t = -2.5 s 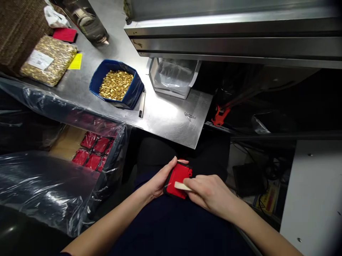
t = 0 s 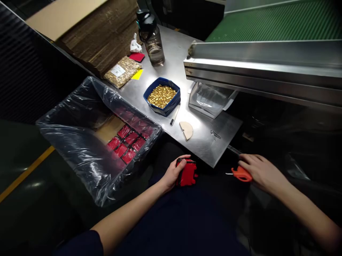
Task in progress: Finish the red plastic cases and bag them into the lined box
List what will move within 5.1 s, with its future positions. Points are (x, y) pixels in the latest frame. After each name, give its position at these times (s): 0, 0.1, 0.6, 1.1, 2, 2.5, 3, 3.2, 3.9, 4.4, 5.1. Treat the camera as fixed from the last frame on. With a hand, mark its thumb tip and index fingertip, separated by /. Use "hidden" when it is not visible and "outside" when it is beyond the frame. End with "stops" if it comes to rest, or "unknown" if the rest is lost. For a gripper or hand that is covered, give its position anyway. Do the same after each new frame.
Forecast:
red plastic case with black trim: (187, 173) (189, 173) (195, 173) (198, 179) (196, 171) (197, 173) (210, 163) (217, 154) (219, 144) stops
orange air blow gun: (242, 174) (238, 184) (226, 203) (251, 193) (243, 152) (242, 143) (252, 140) stops
small clear plastic bag: hidden hidden hidden hidden hidden hidden hidden hidden (206, 95) (208, 93) (218, 148)
left hand: (186, 160)/(190, 157) (187, 160)/(191, 157) (198, 178)/(196, 160) (183, 174)/(194, 154) (189, 163)/(192, 157) (188, 164)/(191, 157) (197, 148)/(201, 147) (197, 141)/(193, 134) (214, 94)/(211, 94) (214, 88)/(210, 91) (219, 135)/(220, 143)
right hand: (249, 173)/(238, 166) (248, 189)/(237, 179) (242, 214)/(237, 213) (253, 200)/(263, 202) (251, 150)/(243, 144) (251, 143)/(246, 133) (207, 171)/(197, 181) (211, 160)/(204, 169) (207, 160)/(199, 164) (214, 160)/(211, 167) (230, 145)/(226, 148)

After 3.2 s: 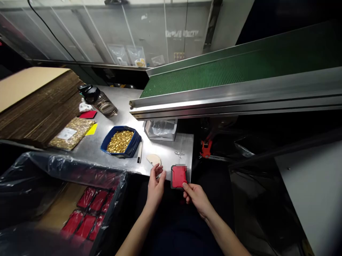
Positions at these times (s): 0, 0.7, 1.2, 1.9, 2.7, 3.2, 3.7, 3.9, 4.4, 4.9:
red plastic case with black trim: (179, 176) (178, 166) (178, 166) (178, 166) (178, 166) (178, 166) (178, 166) (178, 166) (182, 169) (187, 200)
small clear plastic bag: hidden (160, 129) (161, 128) (179, 170) (192, 191) (192, 192) (185, 197) (172, 200) (173, 199) (180, 192)
left hand: (165, 171)/(162, 165) (166, 126)/(164, 127) (163, 123)/(162, 125) (172, 161)/(180, 165) (192, 185)/(186, 191) (194, 190)/(179, 192) (176, 200)/(171, 202) (168, 199)/(161, 201) (164, 192)/(159, 206) (176, 189)/(172, 200)
right hand: (183, 183)/(183, 195) (182, 183)/(181, 190) (187, 181)/(189, 188) (187, 163)/(187, 166) (196, 187)/(201, 192) (198, 188)/(206, 197) (188, 184)/(192, 194) (183, 197)/(184, 191) (187, 175)/(186, 175) (197, 210)/(196, 213)

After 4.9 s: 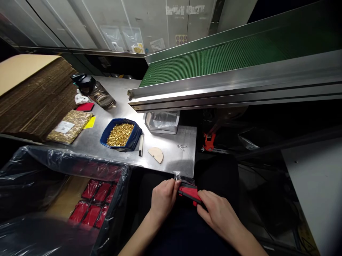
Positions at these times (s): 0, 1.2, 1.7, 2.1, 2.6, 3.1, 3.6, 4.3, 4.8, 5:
red plastic case with black trim: (190, 194) (201, 183) (184, 183) (176, 173) (173, 170) (174, 168) (173, 167) (178, 186) (173, 185) (171, 197)
small clear plastic bag: (183, 185) (198, 177) (181, 182) (178, 170) (174, 168) (177, 165) (174, 166) (180, 186) (173, 192) (171, 196)
left hand: (179, 183)/(175, 193) (192, 184)/(193, 186) (172, 172)/(170, 175) (165, 171)/(164, 174) (167, 167)/(167, 169) (173, 174)/(179, 167) (172, 171)/(176, 162) (182, 218)/(174, 164) (163, 176)/(185, 188) (166, 175)/(184, 202)
right hand: (200, 203)/(199, 205) (201, 192)/(200, 191) (192, 190)/(191, 186) (194, 180)/(191, 185) (182, 167)/(179, 169) (182, 173)/(177, 167) (178, 169)/(171, 161) (185, 169)/(188, 173) (187, 190)/(188, 195) (186, 206)/(186, 213)

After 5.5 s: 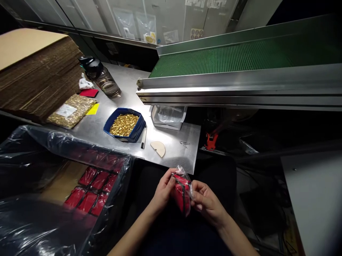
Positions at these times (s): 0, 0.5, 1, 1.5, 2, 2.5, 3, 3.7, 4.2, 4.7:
red plastic case with black trim: (182, 193) (187, 184) (184, 202) (187, 187) (184, 194) (185, 195) (187, 195) (174, 193) (171, 196) (166, 190)
small clear plastic bag: (182, 189) (187, 183) (184, 203) (187, 187) (185, 191) (184, 191) (185, 193) (173, 192) (168, 197) (163, 189)
left hand: (176, 178)/(181, 174) (178, 183)/(181, 174) (175, 178)/(183, 179) (180, 187)/(183, 171) (179, 182)/(179, 167) (189, 192)/(193, 188) (182, 200)/(184, 182) (178, 203)/(177, 183) (175, 209)/(176, 194) (174, 204)/(170, 184)
right hand: (190, 193)/(193, 196) (192, 177)/(190, 183) (190, 207)/(189, 208) (189, 177)/(189, 183) (187, 203)/(190, 210) (187, 192)/(187, 196) (194, 192)/(191, 195) (184, 199)/(181, 194) (194, 197)/(184, 184) (179, 197)/(179, 176)

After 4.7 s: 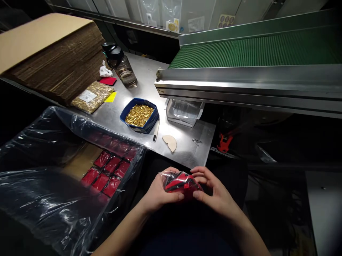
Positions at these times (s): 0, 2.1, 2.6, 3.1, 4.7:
red plastic case with black trim: (182, 186) (89, 158) (90, 157) (90, 157) hidden
small clear plastic bag: (180, 183) (89, 158) (90, 157) (90, 157) hidden
left hand: (185, 200)/(182, 179) (89, 155)/(85, 154) (110, 168)/(108, 170) (106, 156)/(103, 159) (159, 117)/(152, 108)
right hand: (191, 193)/(191, 173) (203, 180)/(203, 176) unknown

